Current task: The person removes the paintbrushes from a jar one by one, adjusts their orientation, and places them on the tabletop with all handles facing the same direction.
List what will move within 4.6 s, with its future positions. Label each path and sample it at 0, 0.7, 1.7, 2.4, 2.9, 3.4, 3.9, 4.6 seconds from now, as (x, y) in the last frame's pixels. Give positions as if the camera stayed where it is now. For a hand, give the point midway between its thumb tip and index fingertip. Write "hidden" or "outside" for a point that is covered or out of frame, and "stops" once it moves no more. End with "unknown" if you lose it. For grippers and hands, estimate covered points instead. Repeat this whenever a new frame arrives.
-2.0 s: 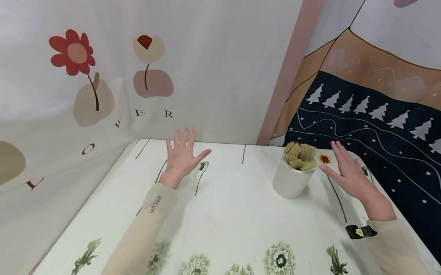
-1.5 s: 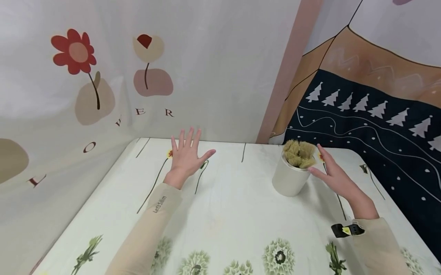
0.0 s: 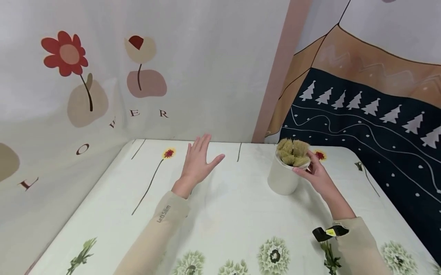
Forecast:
left hand: (211, 145) (226, 146) (236, 147) (246, 148) (258, 147) (266, 147) (273, 146) (274, 147)

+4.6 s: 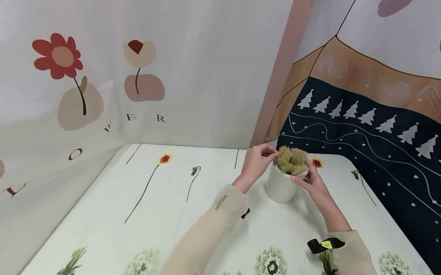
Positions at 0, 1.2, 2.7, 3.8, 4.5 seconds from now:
wide orange-handled paintbrush: (284, 154) (279, 146) (242, 139) (235, 150) (237, 170)
left hand: (272, 154) (265, 135) (223, 122) (218, 132) (223, 147)

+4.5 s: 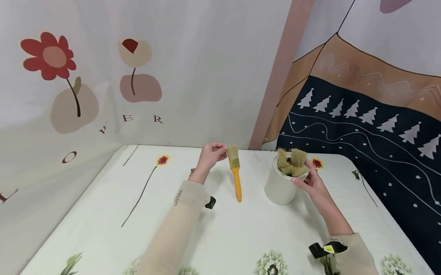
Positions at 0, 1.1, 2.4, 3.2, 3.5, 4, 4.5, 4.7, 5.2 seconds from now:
wide orange-handled paintbrush: (236, 172) (241, 186) (240, 198) stops
left hand: (221, 148) (232, 168) (228, 163) (231, 161) (234, 161) (239, 162) (243, 163) (245, 163) (252, 162)

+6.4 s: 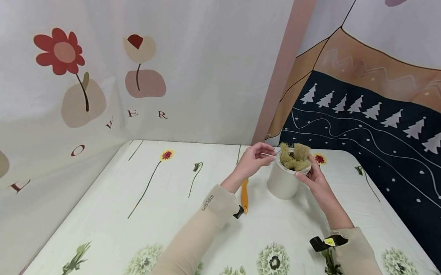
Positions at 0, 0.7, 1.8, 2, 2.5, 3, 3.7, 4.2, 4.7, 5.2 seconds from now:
narrow orange-handled paintbrush: (285, 151) (285, 151) (288, 152) (289, 151) (284, 148) (263, 145) (243, 153) (234, 159) (231, 166) (230, 171)
left hand: (269, 154) (279, 156) (279, 149) (279, 145) (272, 134) (251, 127) (230, 135) (221, 140) (218, 145) (218, 150)

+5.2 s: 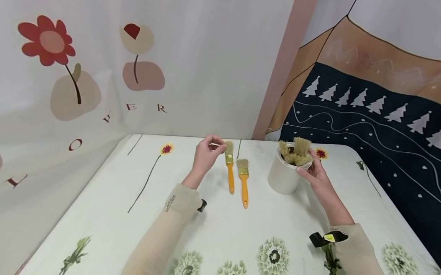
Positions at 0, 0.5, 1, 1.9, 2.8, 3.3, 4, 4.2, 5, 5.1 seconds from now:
narrow orange-handled paintbrush: (230, 167) (230, 172) (234, 181) stops
left hand: (218, 145) (219, 151) (221, 161) (219, 162) (221, 155) (226, 152) (238, 149) (242, 149) (272, 155) (277, 156)

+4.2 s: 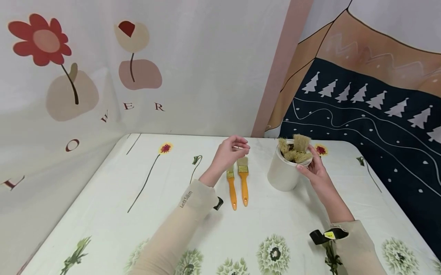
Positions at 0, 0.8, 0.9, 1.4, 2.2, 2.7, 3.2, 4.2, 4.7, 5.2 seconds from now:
orange-handled paintbrush: hidden hidden hidden (290, 155) (291, 149) (286, 144) (274, 139) (230, 151) (219, 162) (218, 173)
left hand: (242, 147) (271, 152) (276, 154) (282, 155) (280, 148) (272, 136) (254, 123) (210, 135) (202, 142) (203, 148)

